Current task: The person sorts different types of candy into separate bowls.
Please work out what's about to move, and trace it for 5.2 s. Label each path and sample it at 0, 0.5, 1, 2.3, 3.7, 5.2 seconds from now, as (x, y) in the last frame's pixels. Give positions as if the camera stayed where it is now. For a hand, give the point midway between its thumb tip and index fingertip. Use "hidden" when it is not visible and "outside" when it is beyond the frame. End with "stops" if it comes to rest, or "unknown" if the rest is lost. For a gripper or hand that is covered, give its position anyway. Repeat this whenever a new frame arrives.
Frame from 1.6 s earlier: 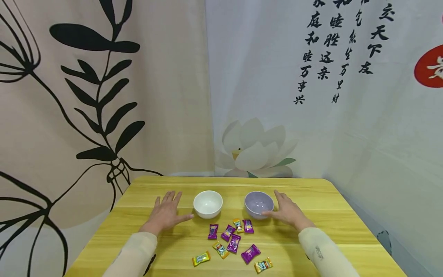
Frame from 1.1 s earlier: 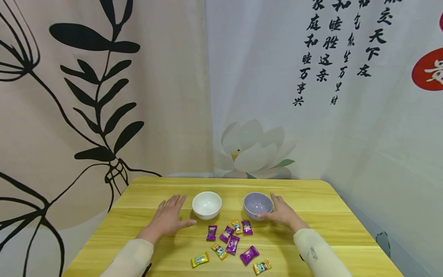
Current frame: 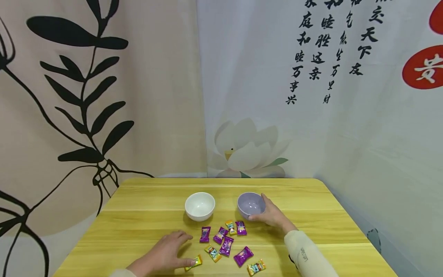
yellow wrapped candy: (195, 262) (195, 262) (194, 262) (211, 228) (252, 207) (252, 207)
left hand: (190, 249) (190, 265) (190, 265) (207, 229) (239, 193) (239, 231)

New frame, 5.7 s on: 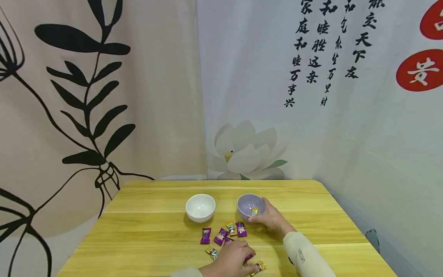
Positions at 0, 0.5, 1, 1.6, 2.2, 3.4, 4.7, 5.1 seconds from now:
yellow-orange wrapped candy: (258, 268) (257, 267) (257, 269) (254, 268) (240, 234) (248, 212) stops
left hand: (252, 262) (253, 271) (249, 272) (246, 269) (236, 237) (238, 205) (222, 221) (214, 237)

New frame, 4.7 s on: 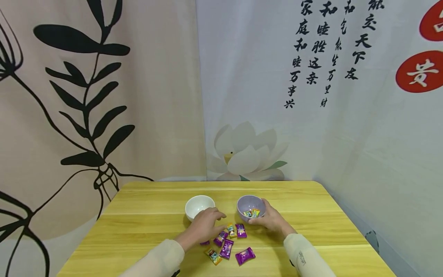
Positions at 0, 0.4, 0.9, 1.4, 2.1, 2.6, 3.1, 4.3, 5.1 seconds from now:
yellow-orange wrapped candy: (213, 256) (213, 256) (213, 256) (214, 256) (213, 258) (212, 259) (214, 252) (234, 216) (253, 213)
left hand: (222, 222) (213, 239) (211, 252) (210, 255) (208, 258) (206, 259) (208, 254) (230, 217) (242, 201)

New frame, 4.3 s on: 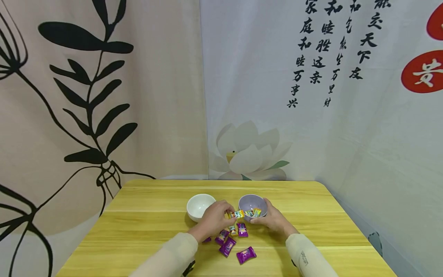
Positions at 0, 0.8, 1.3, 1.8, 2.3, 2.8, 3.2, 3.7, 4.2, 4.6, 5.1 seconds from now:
yellow-orange wrapped candy: (235, 215) (254, 213) stops
yellow-orange wrapped candy: (233, 230) (233, 230) (233, 230) (233, 230) (233, 230) (233, 230) (236, 231) (235, 231) (236, 230) (235, 228) (235, 219)
left hand: (231, 217) (244, 201) (237, 202) (234, 218) (230, 224) (228, 226) (229, 230) (231, 231) (231, 232) (231, 230) (231, 221)

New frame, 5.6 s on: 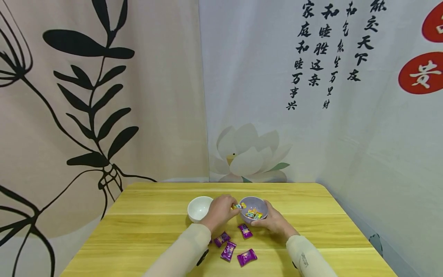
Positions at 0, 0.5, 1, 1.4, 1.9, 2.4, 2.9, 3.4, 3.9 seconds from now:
yellow-orange wrapped candy: (239, 206) (248, 200) (254, 214) (254, 214) (254, 214) hidden hidden hidden hidden
left hand: (235, 208) (244, 203) (239, 198) (230, 194) (213, 190) (198, 199) (195, 208) stops
right hand: (254, 210) (254, 210) (253, 210) (253, 210) (253, 210) (254, 210) (254, 210) (257, 207) (262, 208)

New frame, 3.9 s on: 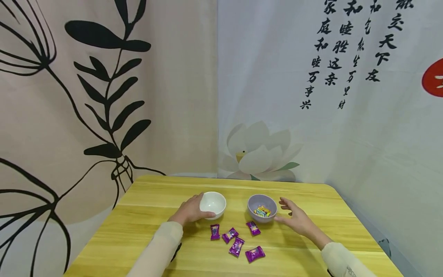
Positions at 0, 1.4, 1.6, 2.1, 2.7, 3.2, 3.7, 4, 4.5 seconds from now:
purple wrapped candy: (255, 254) (255, 254) (255, 254) (254, 254) (244, 229) (232, 205) (222, 200) (211, 209) (211, 209)
right hand: (273, 207) (251, 251) (251, 253) (251, 254) (240, 230) (228, 207) (218, 201) (215, 200) (219, 205)

